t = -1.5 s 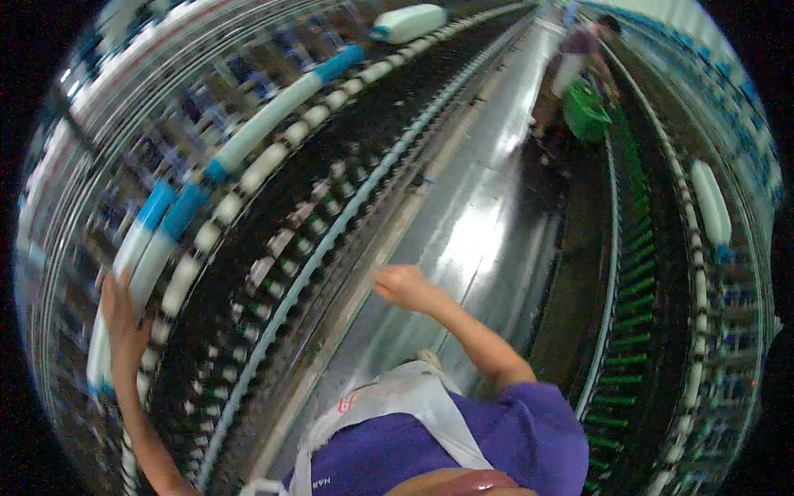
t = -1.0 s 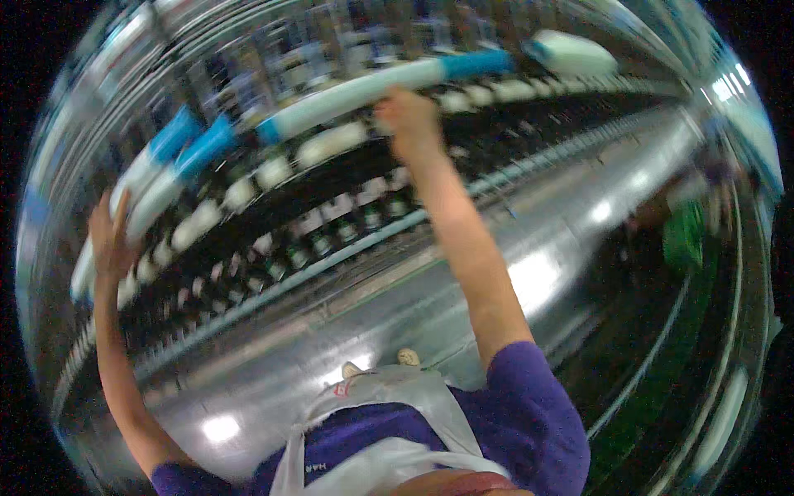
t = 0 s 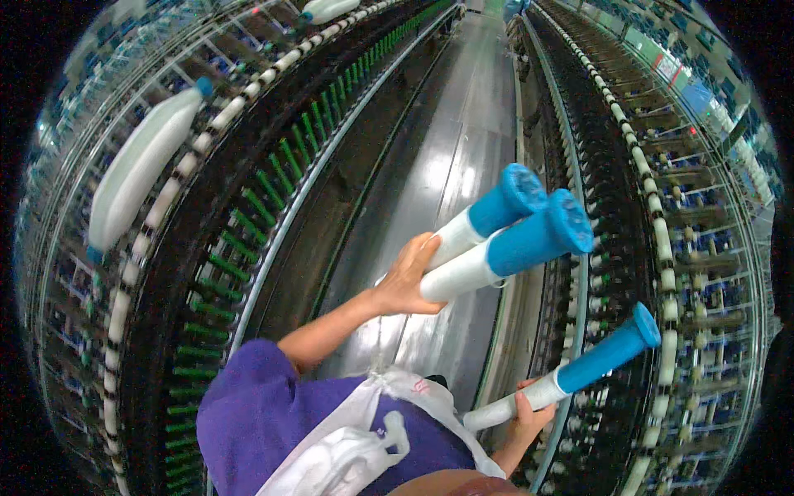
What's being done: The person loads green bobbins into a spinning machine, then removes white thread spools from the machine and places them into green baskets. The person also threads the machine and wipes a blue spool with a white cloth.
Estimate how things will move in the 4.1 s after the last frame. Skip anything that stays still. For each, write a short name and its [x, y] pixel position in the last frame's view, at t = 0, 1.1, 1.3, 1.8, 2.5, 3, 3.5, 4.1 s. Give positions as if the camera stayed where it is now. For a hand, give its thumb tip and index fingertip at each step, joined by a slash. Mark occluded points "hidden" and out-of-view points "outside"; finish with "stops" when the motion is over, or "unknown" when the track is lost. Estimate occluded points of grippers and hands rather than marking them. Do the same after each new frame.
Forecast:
blue spool with white thread: [494, 258] [442, 51] [455, 36] [452, 19] [491, 12] [482, 7] [493, 0] outside
blue spool with white thread: [462, 232] [428, 37] [443, 19] [441, 6] [484, 8] [476, 5] outside outside
blue spool with white thread: [558, 383] [529, 97] [523, 81] [510, 56] [521, 25] [512, 15] [509, 8] [506, 1]
left hand: [439, 301]/[437, 234] [452, 72]/[424, 48] [469, 52]/[443, 33] [465, 31]/[444, 17] [490, 18]/[479, 8] [481, 13]/[475, 4] [489, 4]/outside outside
right hand: [518, 394]/[538, 382] [516, 111]/[517, 115] [512, 96]/[513, 100] [507, 66]/[508, 69] [515, 32]/[516, 34] [508, 22]/[509, 23] [506, 13]/[506, 14] [501, 5]/[503, 6]

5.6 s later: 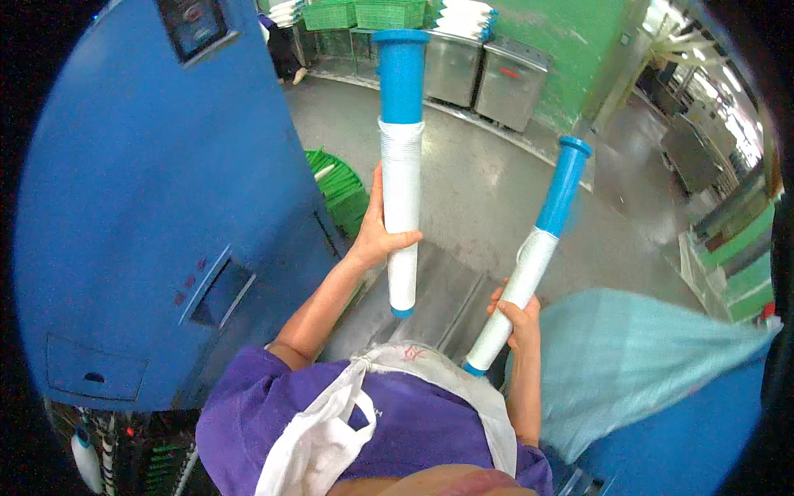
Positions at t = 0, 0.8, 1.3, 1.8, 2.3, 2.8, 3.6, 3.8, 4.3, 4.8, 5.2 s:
blue spool with white thread: [401, 180] [444, 69] [419, 42] [410, 23] [389, 17] [378, 8] [349, 0] outside outside outside outside
blue spool with white thread: hidden hidden [423, 100] [425, 79] [396, 64] [392, 13] [392, 13] [392, 13] [392, 13] [392, 13] hidden
blue spool with white thread: [531, 260] [474, 141] [442, 101] [439, 80] [409, 65] [400, 10] stops
left hand: [419, 234]/[379, 165] [452, 71]/[440, 66] [431, 43]/[418, 43] [418, 22]/[408, 23] [396, 16]/[388, 18] [384, 6]/[373, 9] outside/[348, 2] outside outside outside outside
right hand: [498, 301]/[504, 279] [467, 91]/[454, 99] [453, 46]/[441, 55] [435, 28]/[428, 36] [415, 16]/[411, 22] outside [394, 32]/[393, 33] [387, 27]/[385, 28] [376, 6]/[376, 8] [358, 7]/[356, 9] outside

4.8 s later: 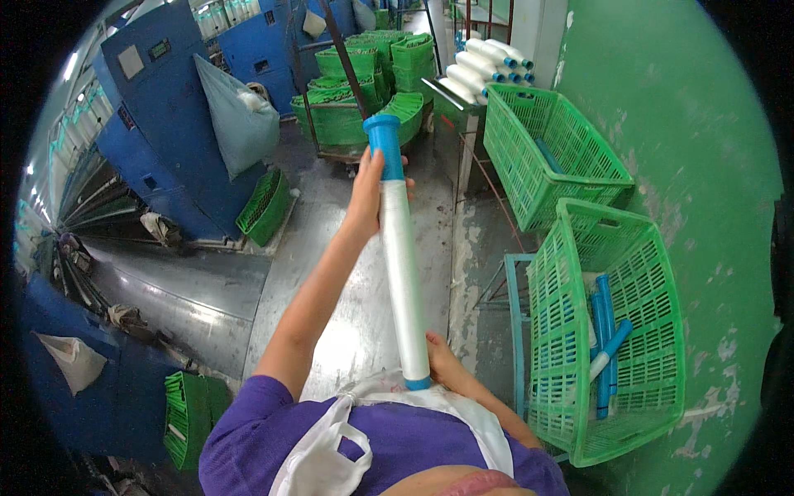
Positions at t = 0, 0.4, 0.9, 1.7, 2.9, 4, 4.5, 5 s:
blue spool with white thread: [399, 254] [421, 266] [422, 277] [378, 318] [333, 302] [406, 292] [388, 334] [399, 342]
left hand: [385, 161]/[395, 164] [414, 168]/[429, 188] [410, 185]/[430, 204] [385, 316]/[393, 322] [360, 316]/[356, 309] [332, 263]/[322, 254] [347, 265]/[326, 246] [368, 259]/[353, 245]
right hand: [413, 336]/[402, 335] [460, 288]/[459, 278] [435, 218]/[431, 206] [409, 345]/[402, 340] [399, 362]/[390, 355] [431, 313]/[431, 286] [396, 365]/[404, 353] [404, 369]/[413, 357]

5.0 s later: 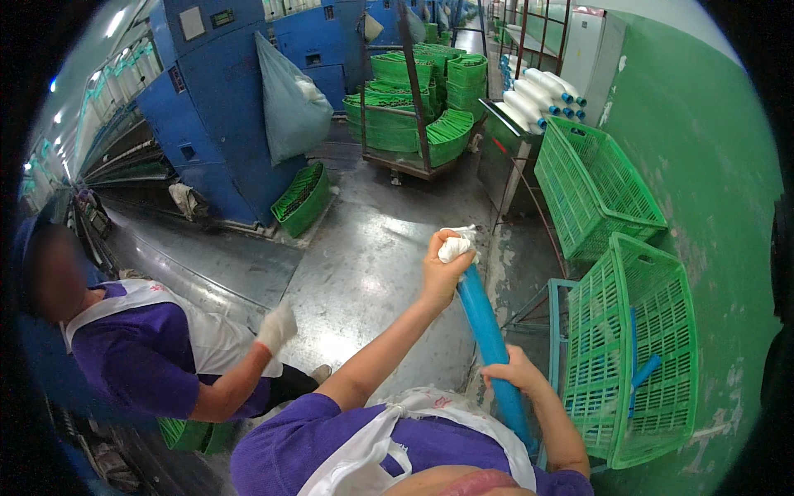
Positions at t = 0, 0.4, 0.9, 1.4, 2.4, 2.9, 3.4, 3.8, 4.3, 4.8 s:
blue spool with white thread: [490, 341] [495, 337] [484, 323] [460, 334] [482, 332] [470, 355] [542, 351] [697, 312] hidden hidden
left hand: [473, 257]/[459, 241] [480, 255]/[468, 238] [459, 262]/[446, 248] [436, 263]/[426, 252] [448, 271]/[436, 258] [450, 278]/[438, 264] [452, 277]/[455, 276] [421, 386]/[423, 385] [387, 411]/[389, 406] [476, 181]/[443, 101]
right hand: [487, 369]/[492, 358] [488, 373]/[489, 365] [477, 375]/[471, 370] [457, 375]/[458, 368] [471, 369]/[479, 361] [467, 374]/[462, 375] [527, 370]/[535, 364] [699, 320]/[718, 306] [641, 374]/[657, 365] [632, 385]/[644, 377]

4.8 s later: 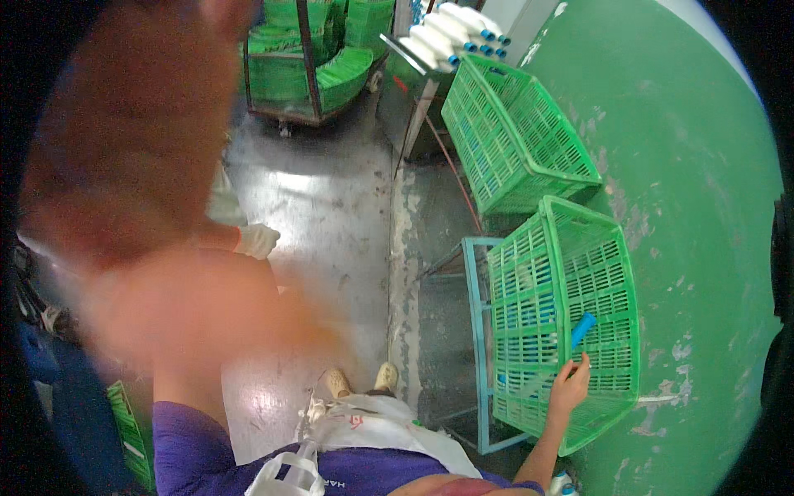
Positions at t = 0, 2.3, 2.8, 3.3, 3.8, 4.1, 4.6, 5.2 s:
blue spool with white thread: [576, 337] [576, 337] [576, 337] [576, 337] [551, 358] [588, 322] [552, 219] [406, 278]

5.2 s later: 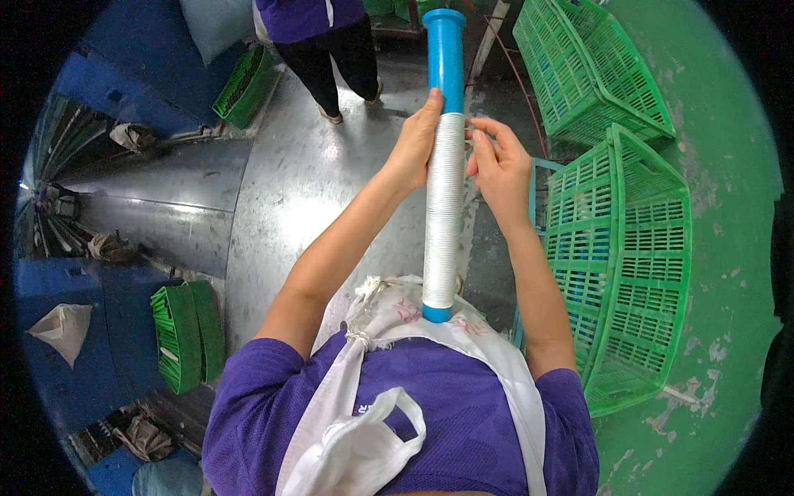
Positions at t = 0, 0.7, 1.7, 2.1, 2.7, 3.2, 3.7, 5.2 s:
blue spool with white thread: [445, 167] [420, 192] [444, 198] [441, 193] [570, 285] [589, 338] [548, 325] [476, 208]
left hand: [433, 89]/[456, 119] [438, 185]/[439, 188] [457, 218]/[458, 217] [454, 225]/[455, 226] [522, 307]/[536, 265] [483, 303]/[507, 271] [462, 267]/[500, 241] [447, 103]/[413, 74]
right hand: [477, 137]/[471, 128] [452, 256]/[445, 245] [462, 278]/[457, 267] [463, 276]/[458, 264] [583, 285]/[581, 265] [587, 323]/[600, 302] [559, 310]/[581, 288] [475, 267]/[491, 249]

